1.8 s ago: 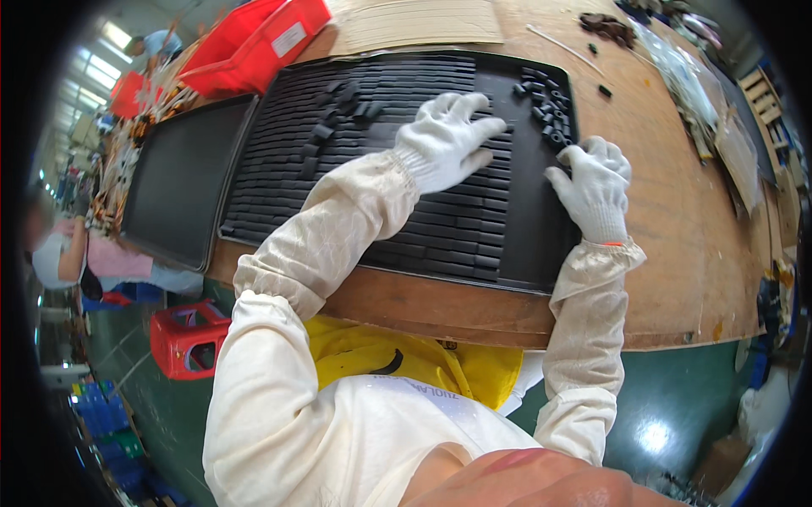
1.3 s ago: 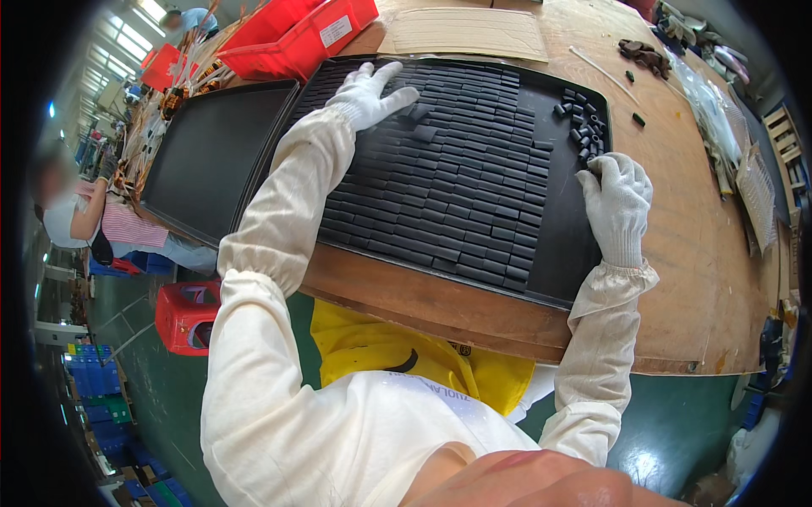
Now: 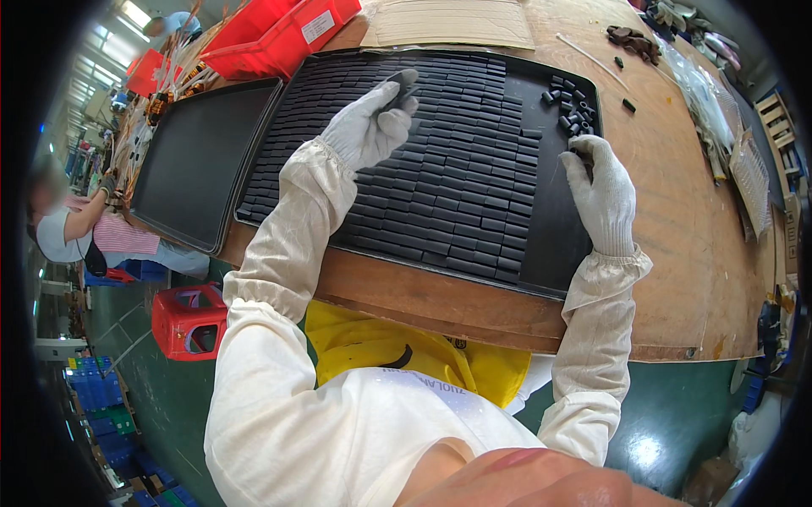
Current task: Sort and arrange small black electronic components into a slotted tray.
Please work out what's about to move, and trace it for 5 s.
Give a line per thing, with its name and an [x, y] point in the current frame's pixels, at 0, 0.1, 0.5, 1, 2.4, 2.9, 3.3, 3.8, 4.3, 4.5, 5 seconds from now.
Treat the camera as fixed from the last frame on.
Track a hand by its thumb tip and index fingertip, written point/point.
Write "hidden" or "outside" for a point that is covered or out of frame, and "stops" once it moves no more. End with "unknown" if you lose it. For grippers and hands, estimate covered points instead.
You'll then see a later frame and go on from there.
bunch of flat black sleeves: [396, 96] [411, 98] [452, 125] [515, 173] hidden hidden hidden hidden hidden hidden [508, 196]
flat black sleeve: hidden hidden hidden [552, 162] [542, 174] [540, 163] [538, 171] hidden hidden hidden [531, 279]
left hand: [386, 83]/[411, 82] [403, 83]/[430, 82] [446, 100]/[447, 103] [532, 150]/[548, 173] [535, 177]/[536, 173] [532, 168]/[535, 167] [530, 172]/[533, 172] [526, 272]/[538, 254] [518, 285]/[533, 280] [542, 266]/[561, 248] [515, 127]/[548, 163]
right hand: [565, 159]/[577, 145] [563, 159]/[574, 144] [560, 162]/[564, 145] [566, 167]/[559, 152] [559, 168]/[557, 143] [549, 173]/[554, 151] [543, 182]/[545, 166] [577, 149]/[576, 142] [597, 150]/[600, 144] [592, 163]/[601, 155] [580, 185]/[589, 177]

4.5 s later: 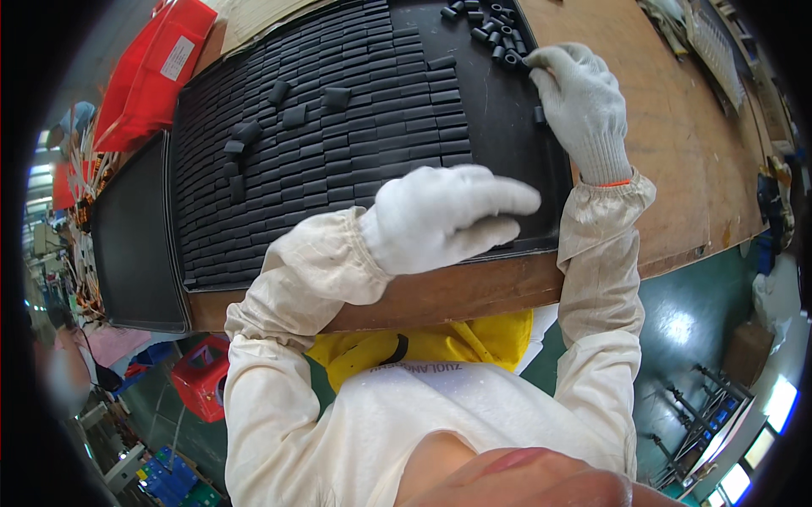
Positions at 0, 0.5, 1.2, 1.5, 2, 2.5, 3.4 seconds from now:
bunch of flat black sleeves: hidden [435, 165] [447, 191] [434, 177] [429, 181] [427, 174] hidden
flat black sleeve: hidden hidden hidden hidden [478, 128] [467, 116] [486, 138]
small black tube: hidden hidden hidden hidden [499, 89] [484, 103] hidden
left hand: [505, 228]/[523, 196] [404, 74]/[474, 95] [454, 119]/[434, 82] [457, 113]/[471, 105] [470, 130]/[480, 124] [463, 125]/[472, 117] [484, 151]/[488, 129]
right hand: [532, 74]/[540, 61] [525, 104]/[533, 91] [453, 171]/[451, 136] [471, 140]/[474, 120] [508, 94]/[501, 72] [496, 112]/[481, 84] [523, 78]/[515, 58]

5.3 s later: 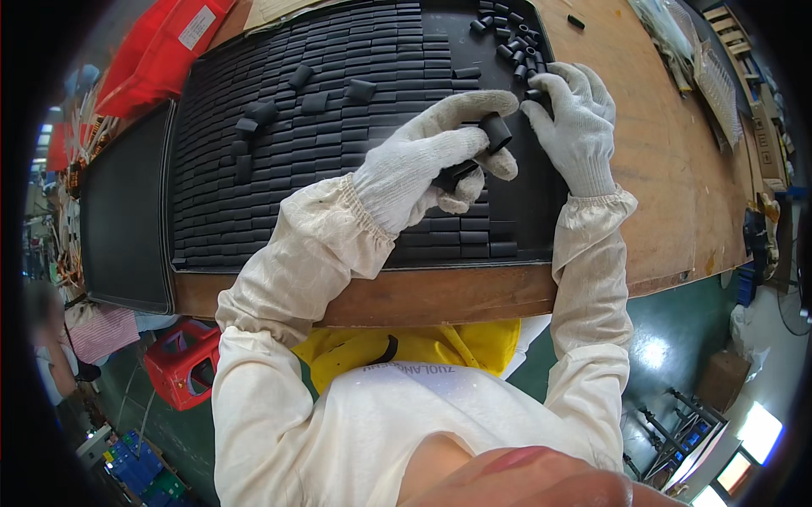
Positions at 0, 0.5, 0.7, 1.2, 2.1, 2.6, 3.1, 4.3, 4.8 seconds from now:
bunch of flat black sleeves: [454, 175] [447, 165] [448, 169] [441, 158] [442, 161] [444, 166] [439, 146] [454, 149] [458, 156]
flat black sleeve: [495, 132] [500, 135] [505, 131] [490, 113] [491, 115] [495, 116] [509, 190] [504, 189] [505, 201]
small black tube: [535, 95] [533, 95] [533, 95] [530, 78] [508, 108] hidden hidden hidden hidden
left hand: [476, 129]/[503, 107] [478, 121]/[502, 114] [484, 127]/[503, 117] [468, 111]/[488, 110] [473, 110]/[489, 108] [479, 118]/[487, 114] [459, 96]/[481, 97] [458, 108]/[489, 104] [464, 126]/[491, 108]
right hand: [531, 102]/[539, 91] [534, 104]/[536, 84] [535, 102]/[538, 85] [533, 92]/[541, 77] [516, 112]/[515, 89] [507, 121]/[506, 102] [529, 189]/[518, 170] [505, 199]/[502, 185] [502, 214]/[505, 188]

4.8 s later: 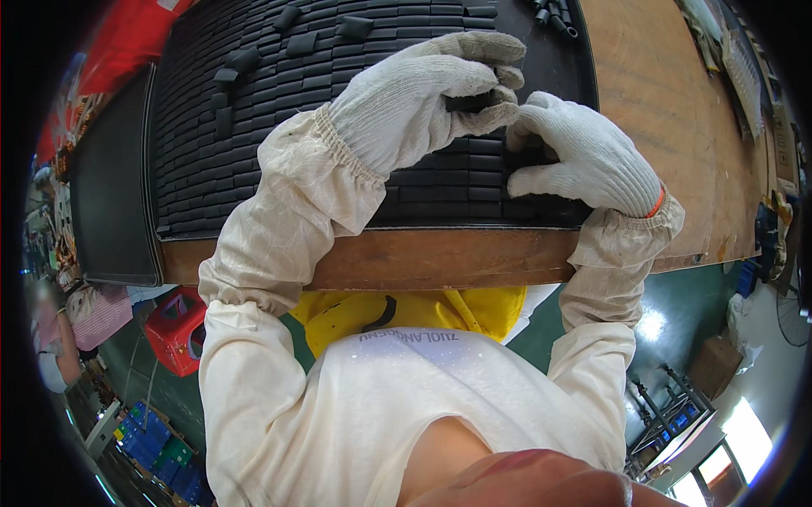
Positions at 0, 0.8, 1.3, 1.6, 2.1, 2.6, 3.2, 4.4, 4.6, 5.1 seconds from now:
bunch of flat black sleeves: [469, 101] [470, 102] [471, 101] [472, 99] [475, 125] hidden hidden hidden hidden [468, 102]
flat black sleeve: [523, 157] [523, 165] [521, 169] [517, 175] stops
flat black sleeve: hidden hidden hidden hidden [501, 98] [525, 82] [546, 122] [520, 82] [523, 87] [529, 136]
left hand: [479, 67]/[511, 51] [479, 67]/[513, 53] [486, 70]/[513, 58] [472, 50]/[519, 58] [501, 51]/[527, 86] [520, 91]/[521, 79] [538, 133]/[547, 112] [512, 87]/[510, 81] [514, 98]/[510, 87] [491, 67]/[501, 52]
right hand: [517, 171]/[521, 142] [521, 191]/[519, 150] [541, 190]/[517, 148] [545, 169]/[527, 145] [519, 108]/[512, 80] [581, 63]/[584, 41] [565, 48]/[582, 33] [524, 102]/[533, 73] [518, 107]/[525, 72] [537, 143]/[525, 123]

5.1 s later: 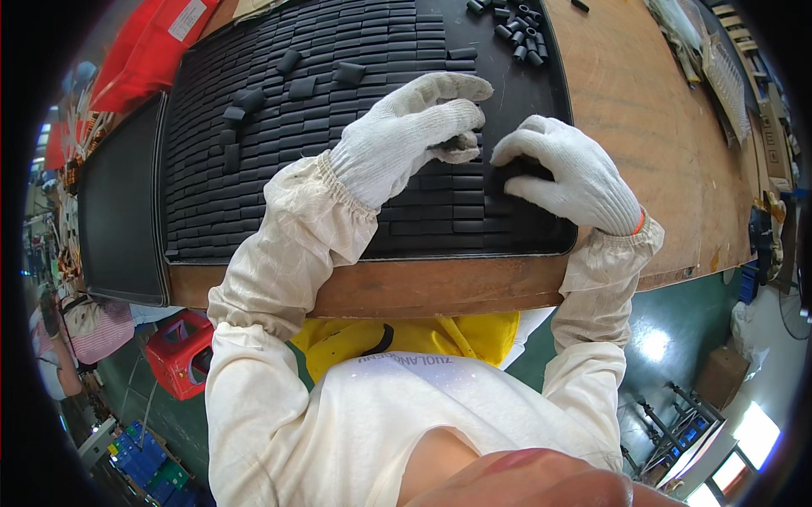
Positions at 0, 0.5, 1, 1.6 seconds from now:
flat black sleeve: [510, 170] [500, 179] [499, 186] [498, 190]
right hand: [518, 176]/[507, 157] [507, 180]/[498, 166] [504, 179]/[496, 164] [505, 166]/[494, 149]

